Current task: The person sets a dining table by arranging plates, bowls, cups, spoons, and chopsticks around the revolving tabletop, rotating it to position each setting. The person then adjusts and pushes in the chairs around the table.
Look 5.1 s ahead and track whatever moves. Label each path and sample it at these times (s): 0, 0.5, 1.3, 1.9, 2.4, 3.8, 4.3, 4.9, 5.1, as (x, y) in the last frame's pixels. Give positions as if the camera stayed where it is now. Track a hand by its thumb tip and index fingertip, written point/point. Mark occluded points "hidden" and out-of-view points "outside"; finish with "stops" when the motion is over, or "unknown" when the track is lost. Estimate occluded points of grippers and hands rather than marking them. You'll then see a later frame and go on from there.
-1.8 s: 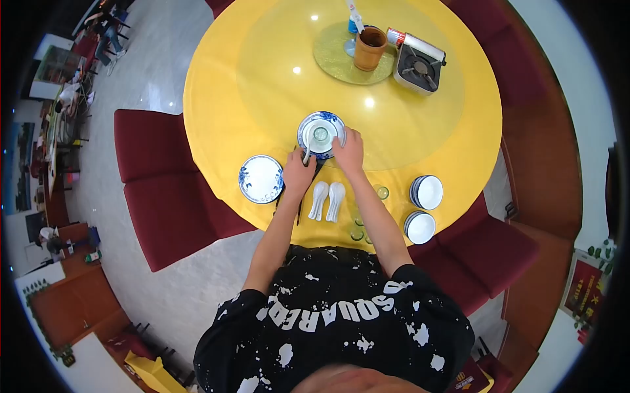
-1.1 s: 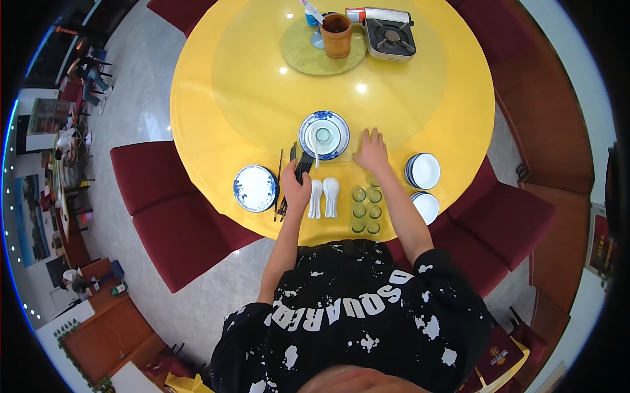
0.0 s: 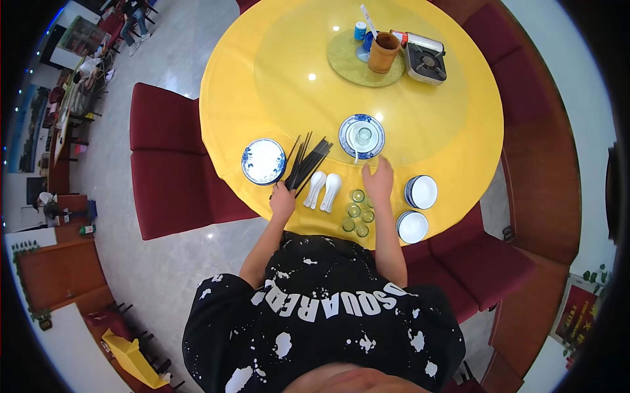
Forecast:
pair of black chopsticks: hidden (291, 174) (357, 155) (340, 170) (340, 172) (382, 129) (374, 132) (380, 134) (380, 134)
left hand: (294, 191)/(285, 184) (284, 200)/(280, 200) (350, 192)/(357, 194) (337, 180)/(346, 181) (340, 180)/(349, 184) (316, 186)/(323, 186) (278, 208)/(284, 207) (264, 205)/(259, 200) (275, 210)/(265, 200)
right hand: (366, 165)/(380, 156) (331, 208)/(337, 198) (353, 202)/(345, 202) (343, 205)/(334, 206) (345, 203)/(334, 204) (386, 156)/(382, 159) (380, 162)/(379, 164) (370, 192)/(371, 187) (352, 211)/(353, 208)

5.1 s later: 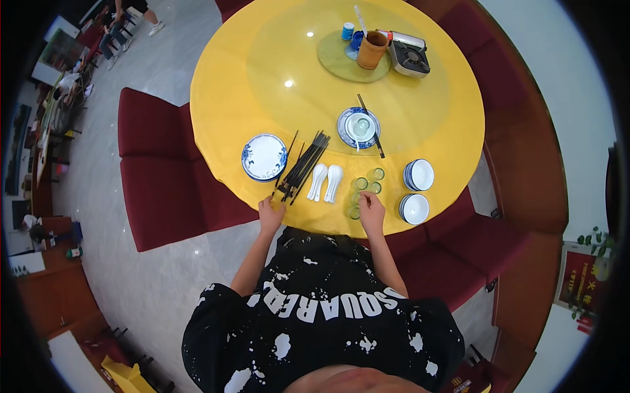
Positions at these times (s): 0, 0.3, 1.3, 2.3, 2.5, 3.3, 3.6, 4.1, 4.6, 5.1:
left hand: (281, 205)/(269, 197) (281, 209)/(274, 203) (294, 198)/(286, 191) (306, 210)/(287, 200) (305, 210)/(287, 201) (313, 192)/(306, 182) (340, 161)/(332, 140) (353, 164)/(345, 146) (358, 170)/(356, 150) (299, 153)/(288, 144)
right hand: (364, 195)/(363, 193) (348, 206)/(348, 203) (383, 194)/(382, 191) (401, 147)/(403, 137) (404, 146)/(405, 136) (391, 186)/(390, 181) (405, 181)/(404, 176) (422, 186)/(439, 175) (424, 177)/(442, 168) (370, 171)/(370, 162)

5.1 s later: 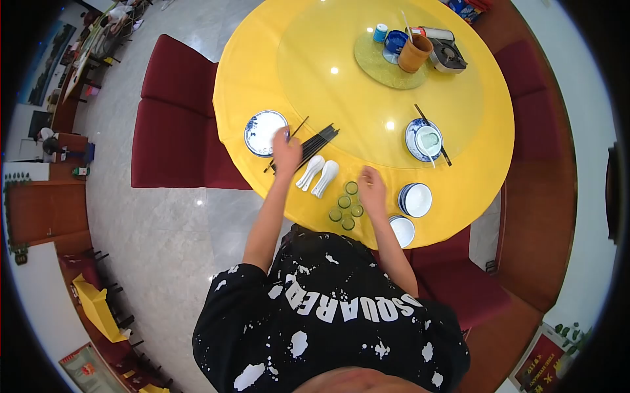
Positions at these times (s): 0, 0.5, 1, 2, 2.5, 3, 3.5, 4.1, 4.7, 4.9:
blue and white plate: (266, 133) (265, 133) (265, 135) (368, 135) stops
small white bowl: (417, 199) (417, 199) (417, 199) (417, 199) (417, 199) (417, 199) (417, 199) (414, 195) (376, 135) (372, 128)
small green glass cup: (344, 201) (344, 201) (344, 201) (344, 201) (344, 201) (344, 201) (344, 201) (344, 201) (352, 187) (351, 185)
left hand: (295, 139)/(288, 127) (257, 138)/(245, 132) (257, 142)/(247, 136) (354, 127)/(340, 120) (346, 142)/(333, 125) (334, 200)/(334, 191) (334, 206)/(333, 193) (334, 201)/(328, 187) (352, 197)/(354, 178) (353, 190)/(353, 174)
right hand: (362, 179)/(367, 169) (274, 138)/(280, 130) (272, 143)/(288, 128) (384, 139)/(384, 133) (385, 151)/(391, 148) (355, 199)/(366, 184) (380, 210)/(389, 199) (402, 196)/(429, 182) (361, 145)/(383, 122) (354, 138)/(374, 112)

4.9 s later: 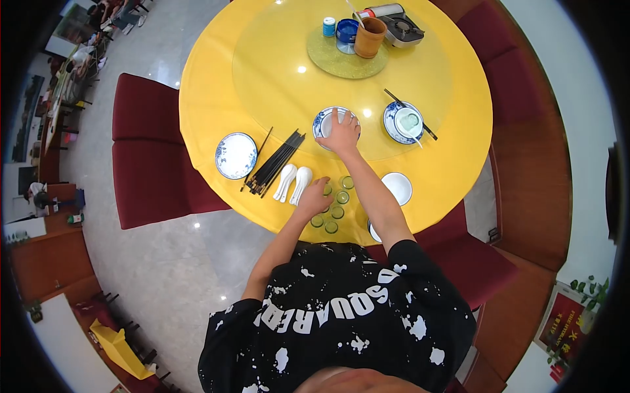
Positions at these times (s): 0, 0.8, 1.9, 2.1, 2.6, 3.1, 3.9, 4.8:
small green glass cup: (326, 190) (343, 126) stops
white ceramic spoon: (301, 183) hidden (353, 141) (348, 142) stops
pair of black chopsticks: hidden hidden hidden hidden hidden (270, 166) (372, 122) (426, 97)
left hand: (329, 194)/(326, 177) (346, 133)/(341, 113) (279, 199)/(270, 191) (280, 198)/(274, 194) (263, 185)/(254, 182) (260, 194)/(255, 194) (296, 210)/(294, 197) (296, 184)/(294, 172)
right hand: (320, 140)/(336, 109) (355, 200)/(360, 191) (351, 144)/(364, 131) (346, 134)/(359, 118) (315, 188)/(318, 180) (294, 208)/(296, 200) (357, 144)/(358, 140) (366, 146)/(369, 139)

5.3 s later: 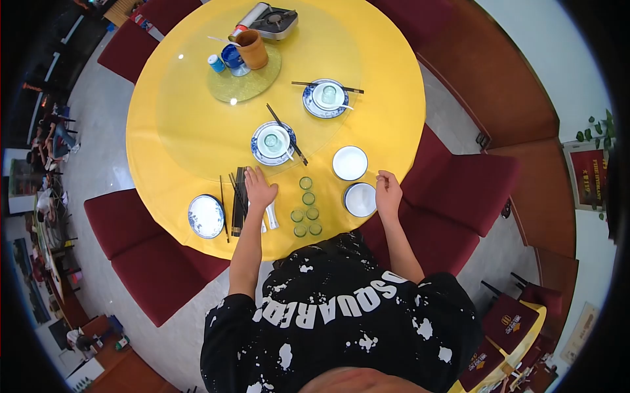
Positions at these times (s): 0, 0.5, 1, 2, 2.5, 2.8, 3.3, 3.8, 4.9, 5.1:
blue and white plate: (206, 216) (206, 216) (206, 216) (239, 182) (279, 143) stops
small white bowl: (349, 163) (349, 163) (349, 163) (349, 163) (349, 163) (349, 163) (342, 168) (292, 147) (276, 141) (276, 141)
small green glass cup: (305, 183) (305, 183) (305, 183) (305, 183) (305, 183) (305, 183) (305, 183) (305, 183) (285, 157) (273, 141)
left hand: (274, 185)/(257, 167) (264, 190)/(253, 170) (265, 188)/(254, 173) (232, 204)/(222, 195) (268, 160)/(263, 151) (266, 163)/(258, 157) (235, 244)/(231, 238) (219, 230)/(197, 230) (266, 225)/(256, 223) (262, 225)/(256, 228)
right hand: (379, 180)/(379, 174) (346, 175)/(355, 158) (341, 171)/(342, 158) (261, 179)/(259, 169) (301, 138)/(300, 128) (296, 139)/(298, 130) (332, 179)/(339, 147) (289, 162)/(289, 130) (281, 165)/(281, 151) (269, 145)/(270, 132)

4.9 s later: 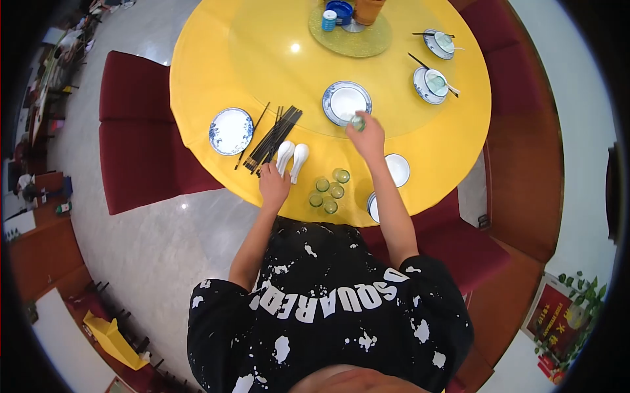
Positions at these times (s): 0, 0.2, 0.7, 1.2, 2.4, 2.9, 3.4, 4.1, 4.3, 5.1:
small green glass cup: (357, 123) (352, 100) stops
white ceramic spoon: (283, 157) (285, 155) (314, 116) (339, 110) stops
pair of black chopsticks: hidden hidden hidden hidden (251, 172) (293, 169) (384, 115) (369, 110) stops
left hand: (289, 173)/(279, 165) (281, 171)/(274, 170) (311, 136)/(306, 137) (318, 129)/(306, 120) (260, 193)/(265, 195) (299, 191)/(305, 190) (307, 182)/(311, 178) (289, 190)/(294, 187) (290, 188)/(294, 186) (307, 141)/(300, 118)
right hand: (350, 127)/(357, 115) (347, 102)/(355, 91) (359, 142)/(366, 132) (358, 179)/(361, 171) (263, 194)/(266, 197) (300, 201)/(296, 206) (371, 142)/(365, 144) (364, 135)/(360, 138) (364, 135)/(361, 138) (387, 160)/(385, 156)

